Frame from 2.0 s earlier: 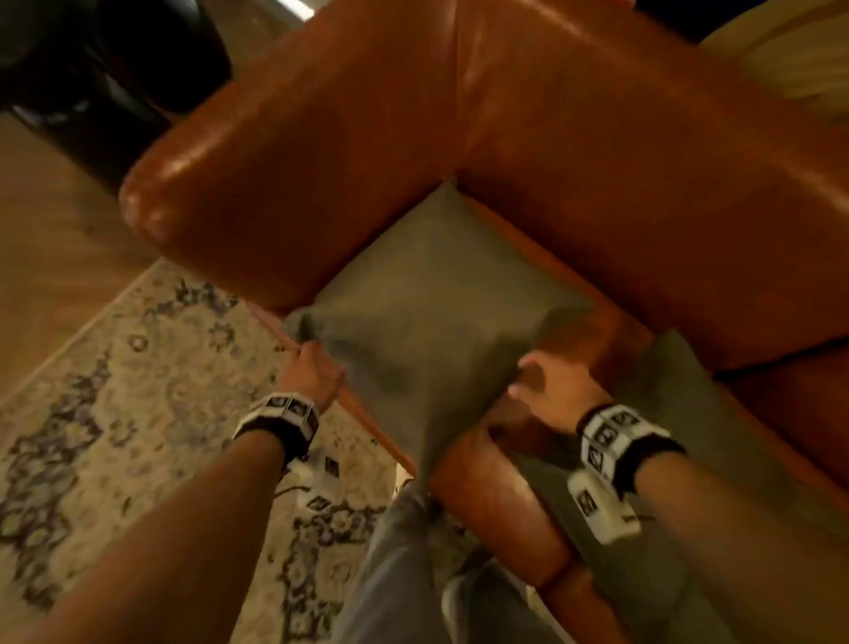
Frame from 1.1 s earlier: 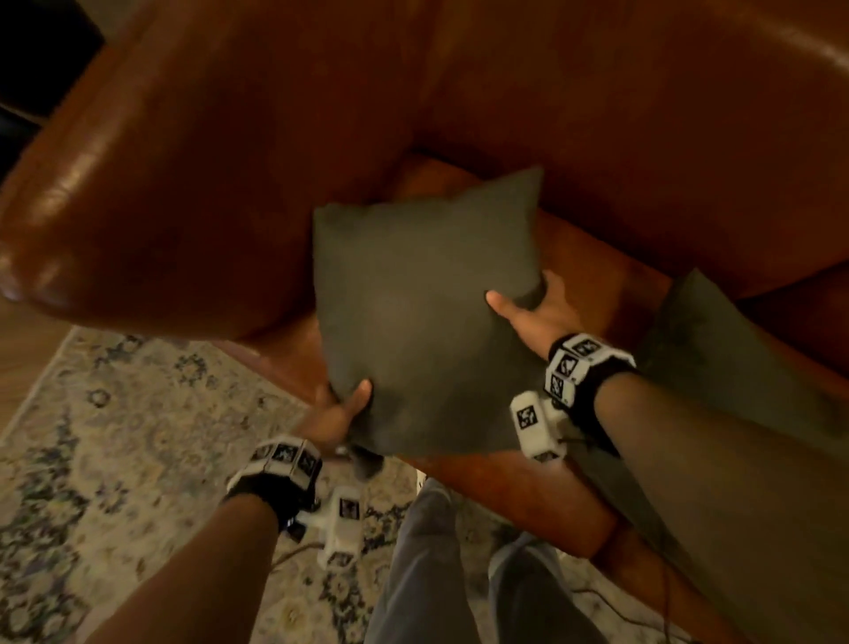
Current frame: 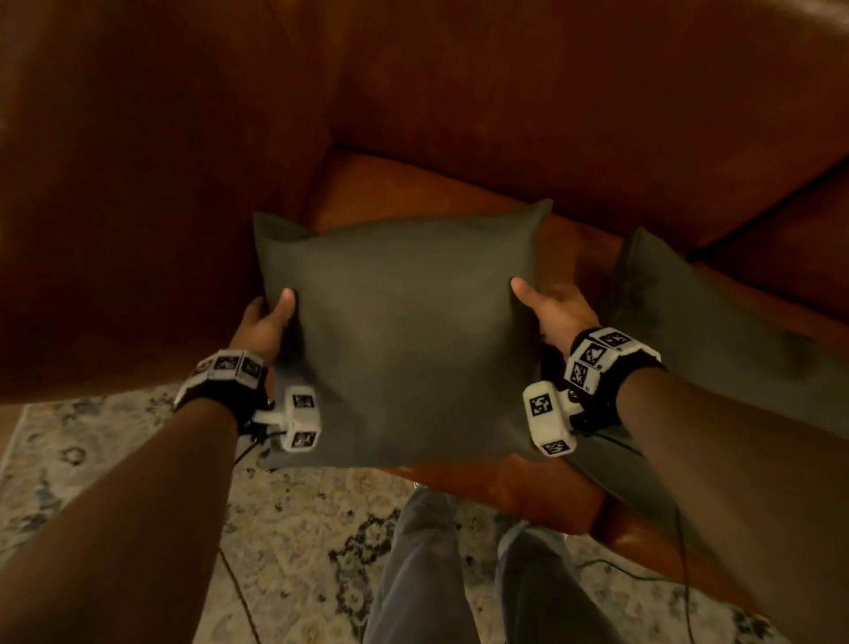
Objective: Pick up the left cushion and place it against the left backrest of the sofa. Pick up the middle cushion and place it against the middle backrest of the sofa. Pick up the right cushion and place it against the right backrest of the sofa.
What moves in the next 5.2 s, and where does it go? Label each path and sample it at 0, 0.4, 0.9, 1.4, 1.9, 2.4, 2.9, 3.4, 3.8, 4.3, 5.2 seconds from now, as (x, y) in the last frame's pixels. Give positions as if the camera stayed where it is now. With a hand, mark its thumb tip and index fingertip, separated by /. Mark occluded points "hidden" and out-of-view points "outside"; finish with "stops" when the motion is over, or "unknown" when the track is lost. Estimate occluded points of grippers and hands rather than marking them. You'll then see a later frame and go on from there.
gray-green square cushion: (405, 339) (474, 221) (501, 156) (498, 168) stops
gray-green square cushion: (723, 365) (723, 365) (723, 365) (723, 365) (739, 420) (713, 473) (713, 472) (822, 328) (814, 272) (800, 272) (800, 272)
left hand: (297, 283)/(271, 293) (361, 151)/(336, 134) (409, 86)/(379, 78) (369, 218)/(360, 237) (697, 408)/(627, 352) (636, 460)/(634, 464) (750, 402)/(685, 330) (831, 306)/(747, 214) (842, 257)/(735, 200) (740, 291)/(671, 272) outside
right hand: (507, 274)/(529, 294) (602, 201)/(651, 199) (633, 164)/(672, 167) (674, 268)/(677, 271) (838, 480)/outside (841, 518)/(829, 519) (828, 506)/(824, 525) outside outside outside outside

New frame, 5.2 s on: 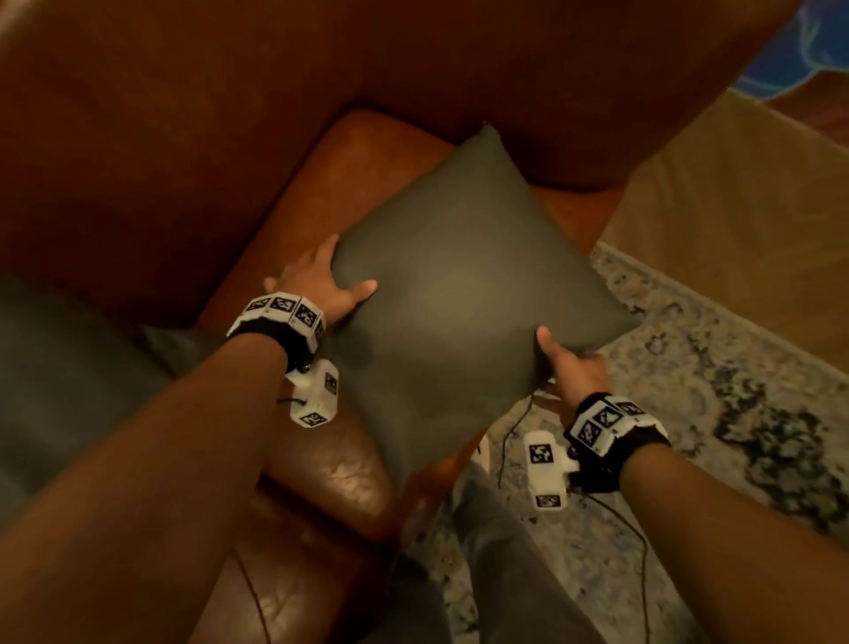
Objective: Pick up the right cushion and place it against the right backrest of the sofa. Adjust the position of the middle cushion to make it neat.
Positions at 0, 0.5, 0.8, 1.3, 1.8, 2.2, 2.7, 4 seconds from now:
gray-green square cushion: (458, 305) (387, 313) (422, 318) (416, 311) (422, 322) (225, 152) (232, 188) (232, 188)
left hand: (375, 283)/(334, 235) (389, 395)/(362, 416) (347, 258)/(315, 228) (345, 348)/(318, 341) (252, 301)/(284, 335) (60, 285)/(44, 296) (122, 321)/(113, 313) outside
right hand: (531, 327)/(558, 342) (455, 245)/(475, 225) (522, 346)/(549, 335) (494, 245)/(535, 219) (423, 191)/(471, 176) (270, 33)/outside (285, 154)/(306, 104) outside

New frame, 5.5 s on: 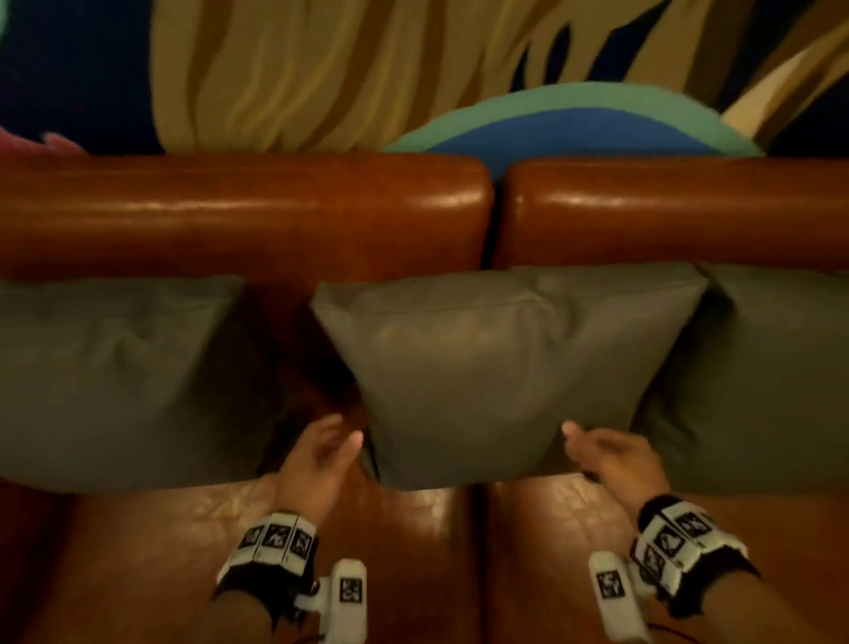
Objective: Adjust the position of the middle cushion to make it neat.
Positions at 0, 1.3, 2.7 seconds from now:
gray-green square cushion: (497, 372) (494, 367) (695, 380)
gray-green square cushion: (763, 378) (763, 378) outside
left hand: (354, 439)/(346, 424) (391, 344)/(348, 328) (848, 361)/(761, 347)
right hand: (552, 430)/(561, 461) (614, 357)/(635, 330) outside

